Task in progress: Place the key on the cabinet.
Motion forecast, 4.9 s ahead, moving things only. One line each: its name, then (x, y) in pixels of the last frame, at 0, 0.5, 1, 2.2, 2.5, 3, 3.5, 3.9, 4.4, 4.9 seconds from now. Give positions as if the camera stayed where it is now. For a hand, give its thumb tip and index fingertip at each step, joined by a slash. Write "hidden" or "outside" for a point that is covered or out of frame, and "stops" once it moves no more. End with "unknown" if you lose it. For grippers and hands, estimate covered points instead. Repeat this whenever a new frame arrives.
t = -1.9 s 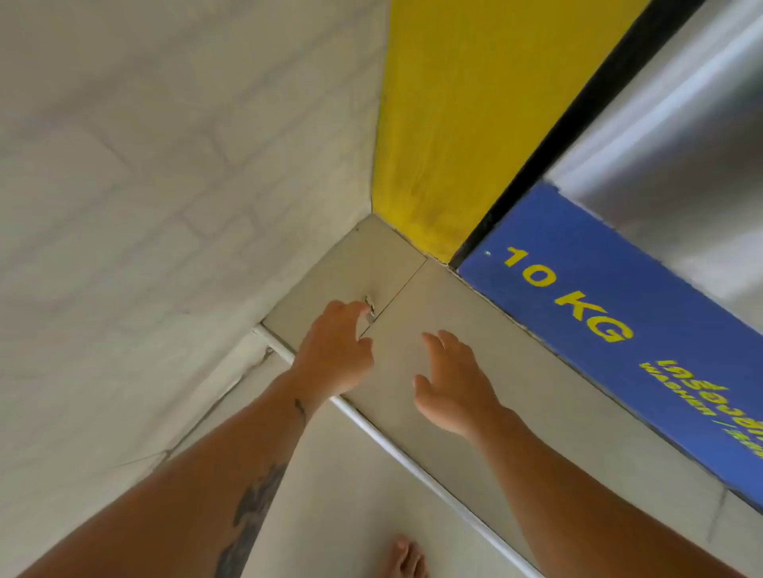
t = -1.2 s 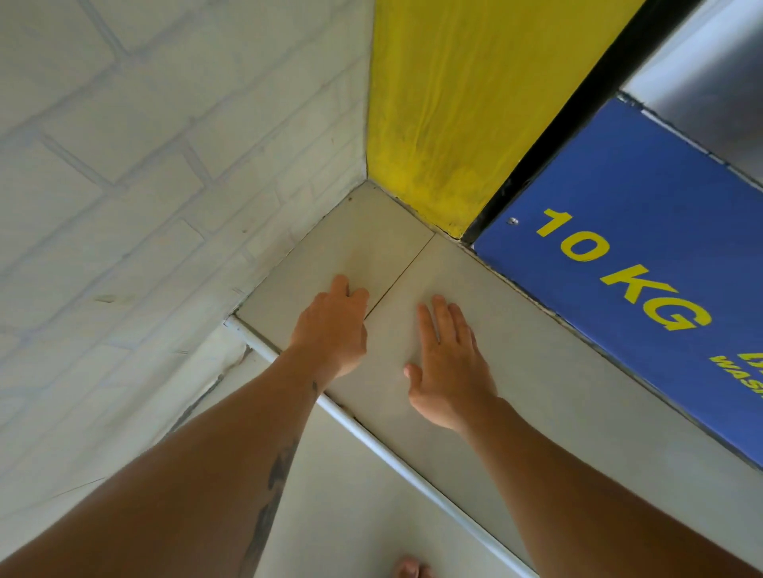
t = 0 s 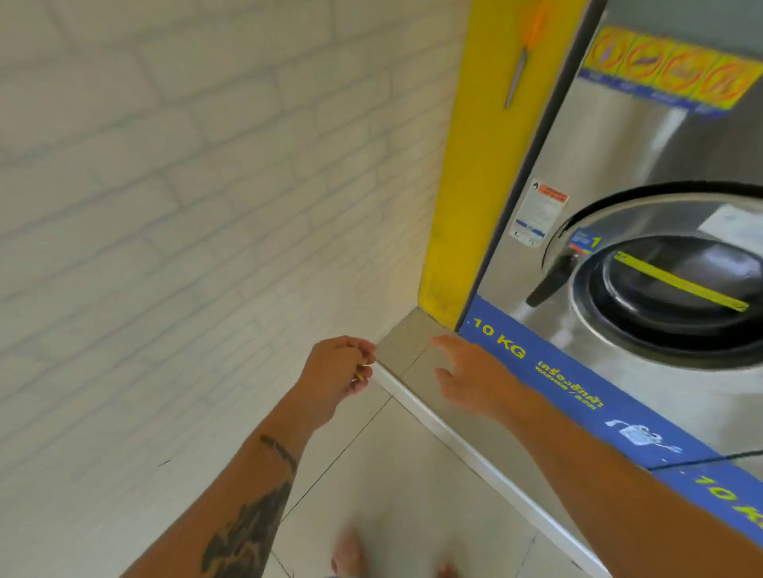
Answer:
small bunch of metal keys: (358, 374) outside hidden hidden hidden hidden hidden hidden hidden hidden
left hand: (353, 370)/(375, 359) outside/(280, 577) unknown
right hand: (440, 366)/(434, 334) (416, 469)/(387, 391) unknown

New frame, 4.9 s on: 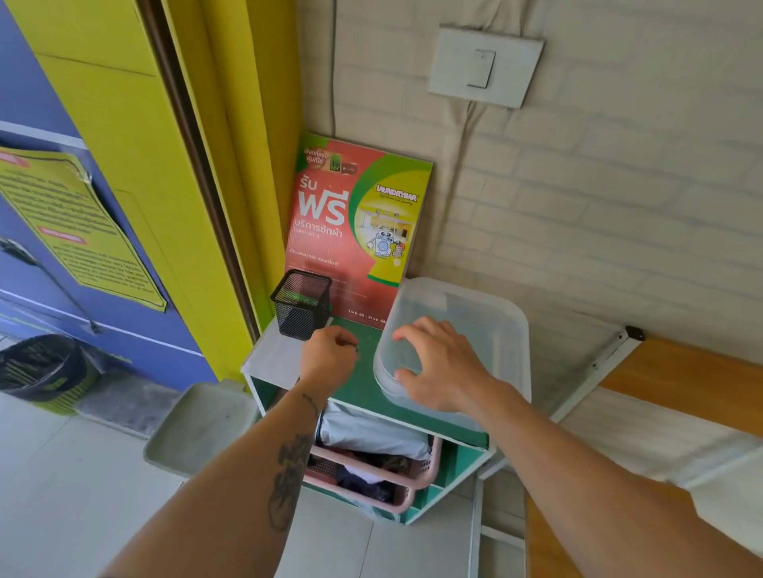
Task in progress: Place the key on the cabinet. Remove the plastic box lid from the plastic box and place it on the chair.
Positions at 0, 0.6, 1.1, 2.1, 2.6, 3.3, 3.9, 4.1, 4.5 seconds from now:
small bunch of metal keys: (330, 324) (344, 358) (340, 358) (331, 359) stops
left hand: (348, 350)/(359, 346) (331, 367)/(340, 353) (356, 356)/(362, 352) (373, 378)/(379, 348) (372, 379)/(381, 350) (371, 378)/(378, 354) (397, 321)/(398, 311) (409, 325)/(402, 310) (411, 333)/(402, 307)
right hand: (399, 369)/(396, 336) (399, 371)/(396, 339) (397, 387)/(404, 335) (399, 396)/(412, 349) (397, 396)/(411, 352) (407, 382)/(421, 353) (417, 386)/(424, 361) (415, 387)/(420, 358) (487, 355)/(496, 327)

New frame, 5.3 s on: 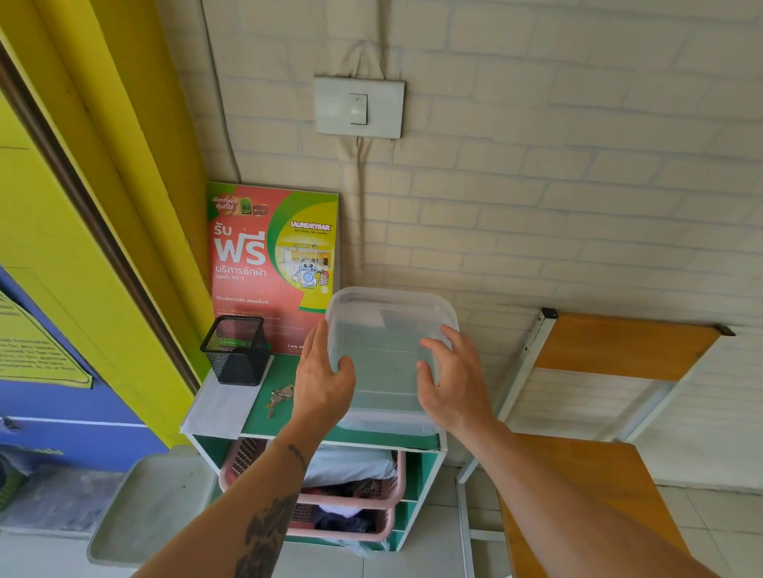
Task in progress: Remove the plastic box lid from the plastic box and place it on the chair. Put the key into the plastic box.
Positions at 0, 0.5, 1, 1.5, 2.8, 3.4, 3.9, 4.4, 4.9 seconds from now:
clear plastic box lid: (391, 354) (463, 352) (623, 429) (595, 485) (566, 491) stops
left hand: (344, 358)/(326, 320) (415, 354)/(401, 310) (586, 429)/(565, 384) (558, 483)/(548, 448) (559, 466)/(573, 461) (554, 440)/(570, 424) (372, 412)/(398, 394) (284, 399)/(290, 368) (283, 403)/(296, 386)
right hand: (421, 361)/(423, 341) (498, 364)/(493, 344) (665, 448)/(648, 431) (617, 501)/(611, 484) (621, 483)/(612, 459) (609, 429)/(588, 403) (482, 387)/(477, 357) (444, 376)/(453, 357) (450, 396)/(457, 333)

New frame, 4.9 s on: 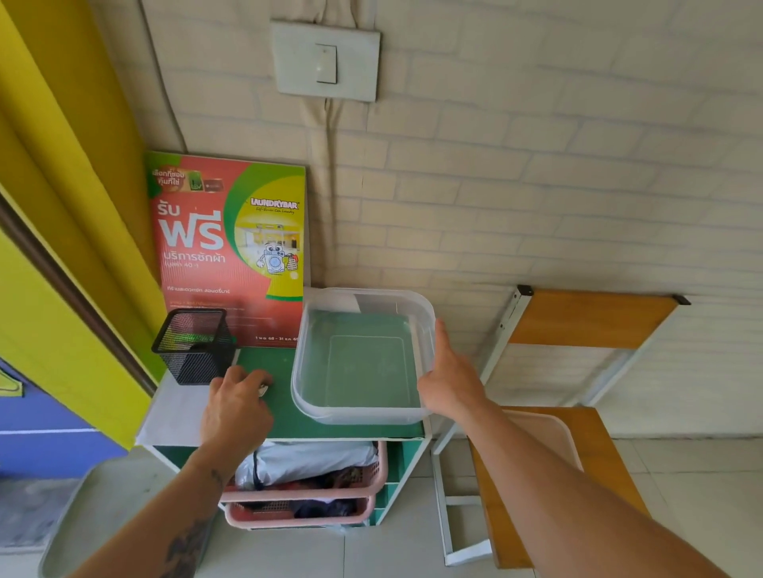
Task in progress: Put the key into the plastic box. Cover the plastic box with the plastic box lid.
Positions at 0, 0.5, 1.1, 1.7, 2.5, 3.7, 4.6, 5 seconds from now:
small bunch of metal keys: (262, 389) (269, 335) (313, 361) (349, 383) stops
clear plastic box lid: (536, 450) (536, 450) (536, 450) (536, 450) (536, 450) (541, 454) (630, 403) (618, 349)
left hand: (255, 401)/(268, 381) (278, 338)/(289, 322) (346, 348)/(363, 333) (346, 336)/(365, 328) (557, 390)/(575, 385) (520, 467)/(507, 436) (591, 406)/(573, 370) (584, 357)/(564, 314)
right hand: (434, 381)/(439, 316) (424, 375)/(427, 329) (421, 377)/(431, 322) (426, 366)/(427, 325) (628, 423)/(618, 389) (569, 478)/(570, 448) (663, 422)/(654, 396) (672, 366)/(660, 335)

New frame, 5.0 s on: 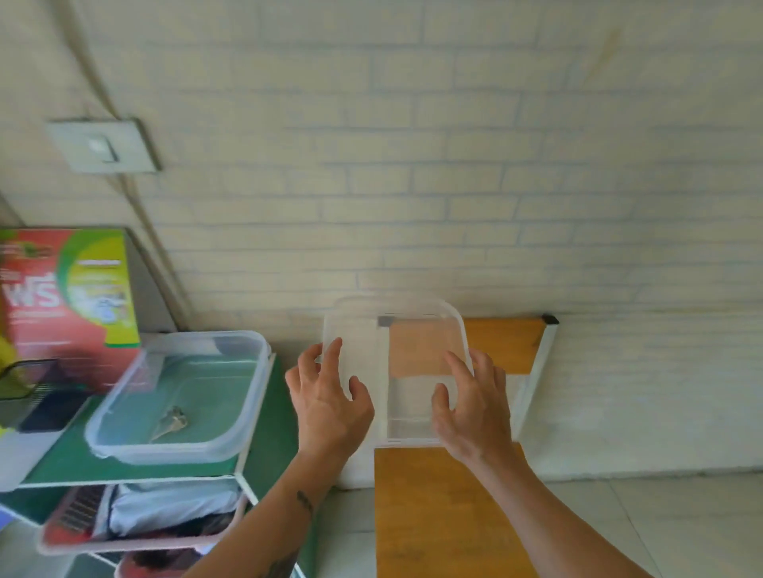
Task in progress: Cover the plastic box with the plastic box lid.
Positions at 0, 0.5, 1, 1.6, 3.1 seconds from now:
clear plastic box lid: (396, 372) (238, 373) (181, 384) (186, 384) (193, 386)
left hand: (355, 381)/(339, 341) (172, 377)/(166, 338) (125, 384)/(124, 350) (132, 387)/(136, 355) (171, 364)/(169, 331)
right hand: (440, 385)/(449, 355) (272, 379)/(289, 347) (209, 382)/(231, 354) (207, 385)/(230, 359) (193, 373)/(221, 336)

